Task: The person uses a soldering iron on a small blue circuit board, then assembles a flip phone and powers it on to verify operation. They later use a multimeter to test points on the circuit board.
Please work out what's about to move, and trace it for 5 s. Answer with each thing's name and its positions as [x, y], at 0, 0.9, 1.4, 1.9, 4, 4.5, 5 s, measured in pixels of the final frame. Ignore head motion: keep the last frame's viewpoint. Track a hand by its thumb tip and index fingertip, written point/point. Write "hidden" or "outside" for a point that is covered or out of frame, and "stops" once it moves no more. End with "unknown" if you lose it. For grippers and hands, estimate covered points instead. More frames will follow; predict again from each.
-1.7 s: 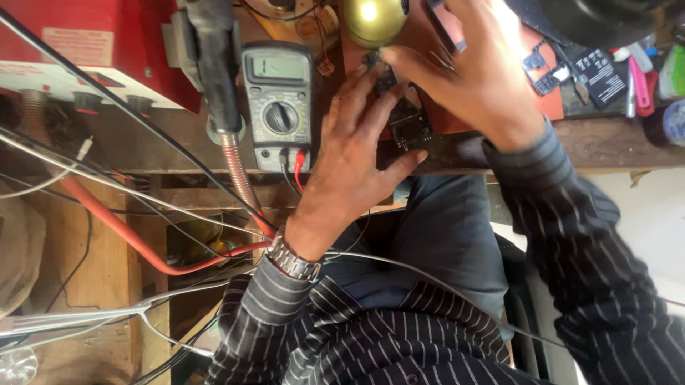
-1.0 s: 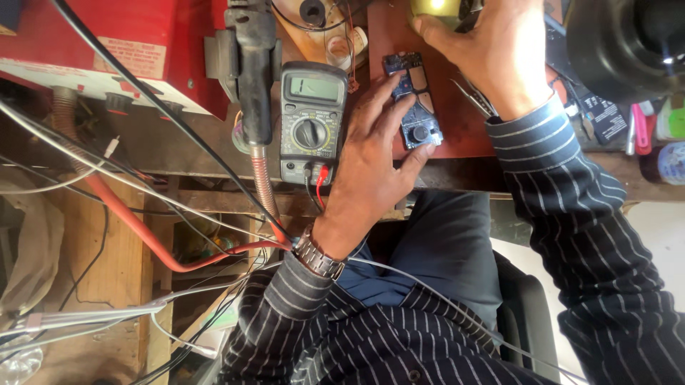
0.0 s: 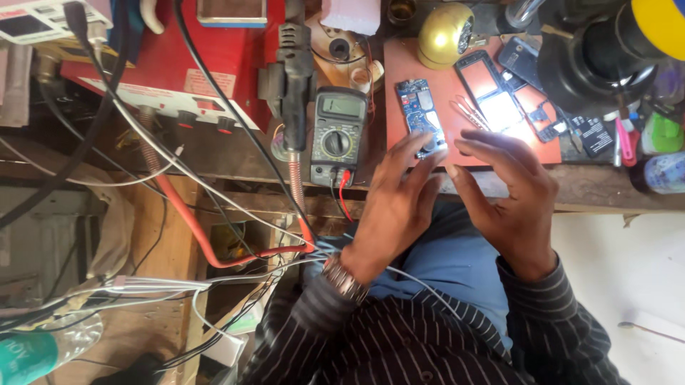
left hand: [436, 183]/[442, 152] [433, 164]/[433, 133] [430, 166]/[429, 138] [431, 167]/[432, 137] [421, 201]/[419, 177] [375, 251]/[357, 235] [378, 256]/[369, 240]

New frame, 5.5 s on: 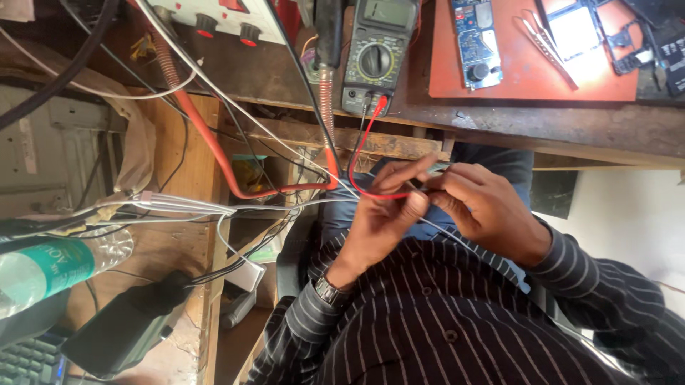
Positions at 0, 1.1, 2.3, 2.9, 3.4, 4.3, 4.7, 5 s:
red multimeter probe with lead: hidden outside [533, 181] [496, 191] [477, 171] [533, 75] [540, 71] [549, 57]
black multimeter probe with lead: hidden hidden [395, 156] [387, 166] [392, 144] [433, 87] [441, 61] [444, 63]
left hand: [423, 200]/[430, 171] [386, 202]/[392, 215] [408, 156]/[417, 141] [421, 164]/[418, 142] [427, 145]/[426, 125] [458, 82]/[455, 67] [467, 63]/[459, 48] [474, 64]/[467, 48]
right hand: [435, 201]/[429, 184] outside [506, 175]/[509, 154] [469, 179]/[475, 157] [459, 161]/[465, 139] [494, 82]/[506, 54] [497, 78]/[523, 41] [497, 71]/[525, 38]

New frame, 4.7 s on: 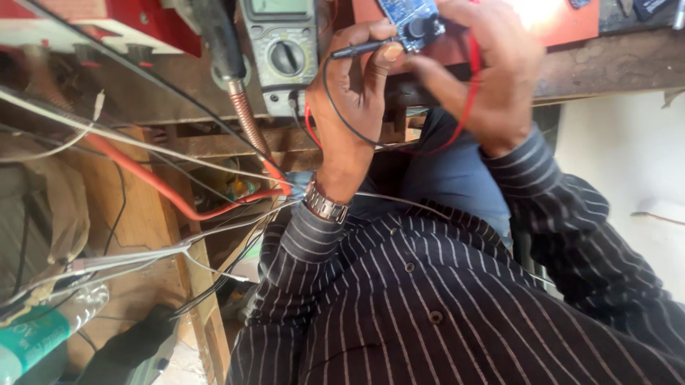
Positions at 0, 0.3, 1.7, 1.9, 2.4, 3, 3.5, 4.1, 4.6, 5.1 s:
red multimeter probe with lead: [474, 43] [482, 23] [521, 29] [519, 35] [516, 35] stops
black multimeter probe with lead: [364, 48] [367, 52] [397, 52] [408, 56] [400, 72] [370, 88] [385, 67] [384, 65] [390, 60] [382, 54]
left hand: [394, 45]/[381, 30] [399, 47]/[388, 30] [427, 49]/[411, 32] [439, 48]/[421, 28] [433, 56]/[413, 43] [405, 62]/[385, 58] [415, 55]/[397, 39] [418, 54]/[398, 40] [421, 46]/[401, 34] [412, 45]/[395, 36]
right hand: [430, 56]/[448, 11] [430, 45]/[451, 5] [496, 28]/[495, 23] [493, 32]/[496, 32] [491, 30]/[494, 31] [490, 33]/[490, 27] [491, 31]/[488, 34] stops

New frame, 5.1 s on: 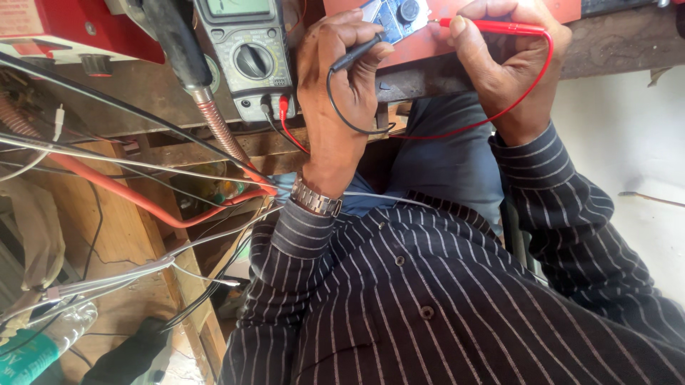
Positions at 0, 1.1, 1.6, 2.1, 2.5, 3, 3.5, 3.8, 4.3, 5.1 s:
black multimeter probe with lead: [356, 52] [350, 27] [351, 23] [351, 25] [348, 30] [350, 31] [351, 31] [350, 32] stops
left hand: [387, 41]/[368, 33] [377, 24]/[358, 21] [379, 20]/[356, 18] [381, 21]/[358, 23] [378, 27]/[354, 26] [378, 27]/[356, 27] [380, 26]/[360, 27] [379, 25]/[359, 25] stops
right hand: [464, 21]/[463, 26] [465, 19]/[465, 28] [465, 19]/[465, 28] [465, 21]/[466, 32] [465, 25]/[468, 37] [466, 22]/[472, 36] [469, 22]/[475, 39] [471, 26]/[475, 38] [470, 24]/[469, 33] [469, 26]/[459, 18]

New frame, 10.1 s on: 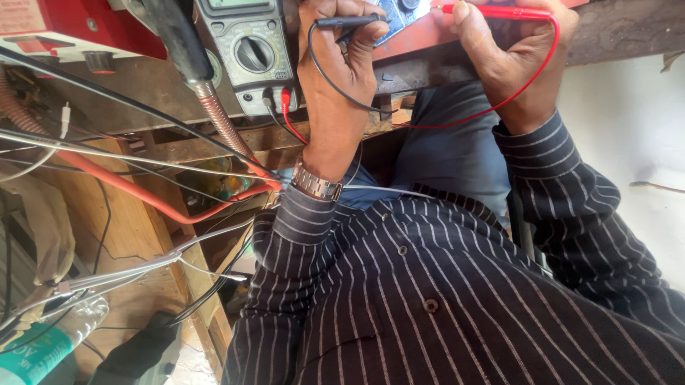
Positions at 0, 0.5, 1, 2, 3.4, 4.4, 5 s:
black multimeter probe with lead: [348, 21] [347, 21] [351, 21] [343, 16] [343, 40] stops
left hand: [378, 17]/[352, 13] [379, 16]/[355, 16] [382, 17]/[360, 16] [380, 14]/[352, 5] [355, 32]/[346, 21] stops

